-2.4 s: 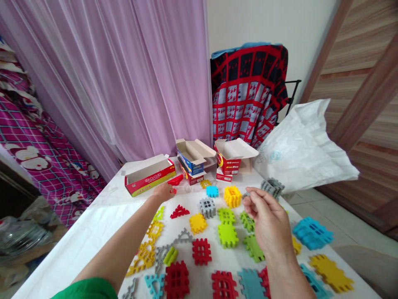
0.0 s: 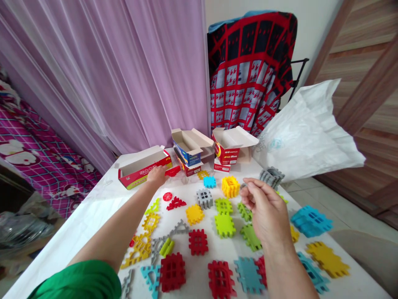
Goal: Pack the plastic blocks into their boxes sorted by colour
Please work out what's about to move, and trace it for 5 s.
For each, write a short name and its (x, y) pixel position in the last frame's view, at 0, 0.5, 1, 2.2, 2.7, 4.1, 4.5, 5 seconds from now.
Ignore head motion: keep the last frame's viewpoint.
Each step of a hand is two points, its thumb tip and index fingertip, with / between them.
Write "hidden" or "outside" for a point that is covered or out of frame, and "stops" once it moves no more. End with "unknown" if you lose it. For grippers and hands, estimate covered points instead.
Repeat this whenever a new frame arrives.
long red roof-shaped block: (173, 171) (178, 185) (187, 189) (184, 194) stops
yellow square lattice block: (142, 244) (142, 244) (142, 244) (142, 244) (172, 229) (279, 221) (278, 220) (277, 224)
left hand: (169, 176)/(167, 171) (173, 186)/(172, 184) (180, 185)/(178, 182) (145, 217)/(141, 215) (139, 276)/(153, 261) outside outside outside
right hand: (246, 183)/(245, 182) (244, 183)/(242, 183) (245, 183)/(244, 182) (241, 192)/(238, 189) (166, 286)/(170, 234) (291, 238)/(298, 227) (287, 237)/(295, 228) (291, 241)/(294, 226)

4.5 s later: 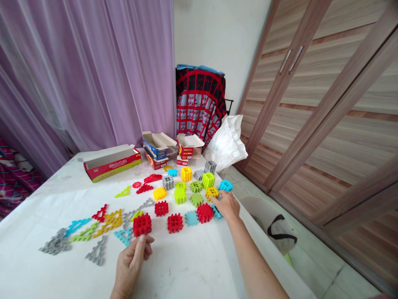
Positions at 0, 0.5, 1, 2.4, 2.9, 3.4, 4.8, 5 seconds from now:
yellow triangle block: (114, 218) (114, 218) (114, 218) (114, 218) (114, 218) (114, 218) (114, 218) (124, 207)
left hand: (146, 237)/(151, 244) (144, 236)/(151, 243) (144, 236)/(151, 244) (146, 236)/(152, 245) (146, 236)/(151, 245) (137, 236)/(146, 244) (106, 231)/(101, 226) (121, 212)/(117, 207)
right hand: (213, 196)/(218, 193) (214, 196)/(217, 190) (225, 196)/(218, 195) (213, 195)/(212, 195) (213, 195)/(212, 194) (209, 187)/(206, 189) (196, 182)/(192, 182) (198, 180)/(194, 181)

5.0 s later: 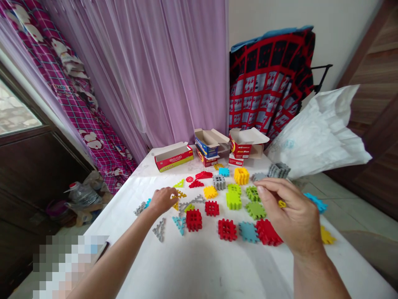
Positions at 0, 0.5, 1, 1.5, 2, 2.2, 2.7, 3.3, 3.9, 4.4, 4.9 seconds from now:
yellow triangle block: (180, 194) (193, 191) (188, 193) stops
yellow triangle block: (176, 206) (175, 205) (174, 203) (172, 194) (173, 197) (176, 189) (182, 191) (188, 192) stops
left hand: (177, 200)/(175, 195) (187, 195)/(185, 190) (176, 207)/(176, 201) (169, 196)/(166, 192) (173, 199)/(173, 194) (177, 194)/(175, 190) unknown
right hand: (261, 188)/(256, 188) (261, 187)/(256, 187) (252, 189)/(247, 189) (251, 189)/(247, 190) (253, 189)/(249, 189) (254, 188)/(249, 189) (257, 187)/(251, 189) (254, 187)/(249, 189) stops

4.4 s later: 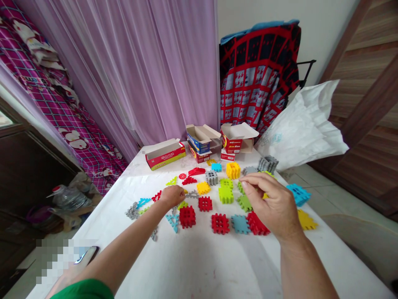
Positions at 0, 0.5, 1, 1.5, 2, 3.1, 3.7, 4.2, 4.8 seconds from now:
grey triangle block: (192, 194) (193, 195) (193, 192) (166, 196) (166, 200) hidden (167, 199) stops
grey triangle block: (176, 204) (176, 204) (176, 204) (176, 204) (176, 204) (174, 200) (158, 211) (158, 211) (165, 199)
left hand: (185, 198)/(182, 193) (191, 198)/(190, 193) (190, 196)/(189, 191) (170, 201)/(168, 200) (166, 204)/(165, 199) (174, 202)/(172, 198) (154, 210)/(152, 206) (154, 213)/(158, 212) (165, 202)/(164, 196)

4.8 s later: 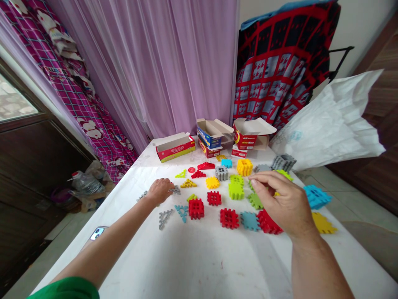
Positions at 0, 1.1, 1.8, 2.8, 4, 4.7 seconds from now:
grey triangle block: (176, 190) (185, 193) (181, 194) stops
grey triangle block: (173, 190) (183, 192) stops
grey triangle block: (164, 218) (164, 218) (166, 215) (170, 203) (168, 208) (172, 213)
left hand: (174, 193)/(173, 188) (184, 195)/(182, 189) (169, 218)/(163, 214) (169, 203)/(166, 198) (166, 210)/(168, 210) (174, 216)/(174, 209)
right hand: (254, 181)/(250, 182) (253, 182)/(248, 183) (248, 184)/(244, 185) (242, 187)/(237, 188) (240, 188)/(235, 189) (224, 197)/(221, 199)

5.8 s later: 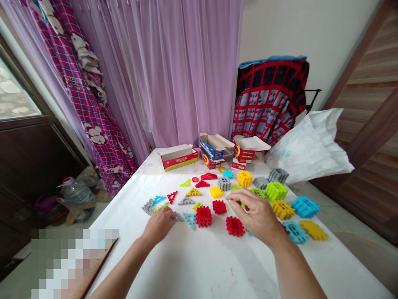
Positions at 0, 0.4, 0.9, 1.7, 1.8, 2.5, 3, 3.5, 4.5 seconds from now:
grey triangle block: (178, 217) (188, 198) stops
pale blue triangle block: (190, 219) (190, 219) (190, 219) (193, 221) (192, 221) (185, 219) (182, 217) stops
stack of grey triangle blocks: (148, 207) (148, 207) (148, 207) (148, 207) (148, 207) (148, 207) (147, 207) (150, 205) (171, 211)
left hand: (173, 221)/(175, 221) (185, 201)/(185, 202) (188, 203)/(185, 199) (187, 219)/(191, 218) (187, 225)/(191, 221) (186, 218)/(184, 214) (154, 210)/(148, 203) (152, 207)/(148, 202) (171, 208)/(167, 201)
right hand: (232, 199)/(226, 202) (238, 193)/(233, 195) (235, 195)/(230, 197) (232, 199)/(226, 202) (230, 203)/(225, 206) (227, 215)/(222, 218) (231, 203)/(227, 205) (236, 204)/(231, 205) (234, 208)/(229, 210)

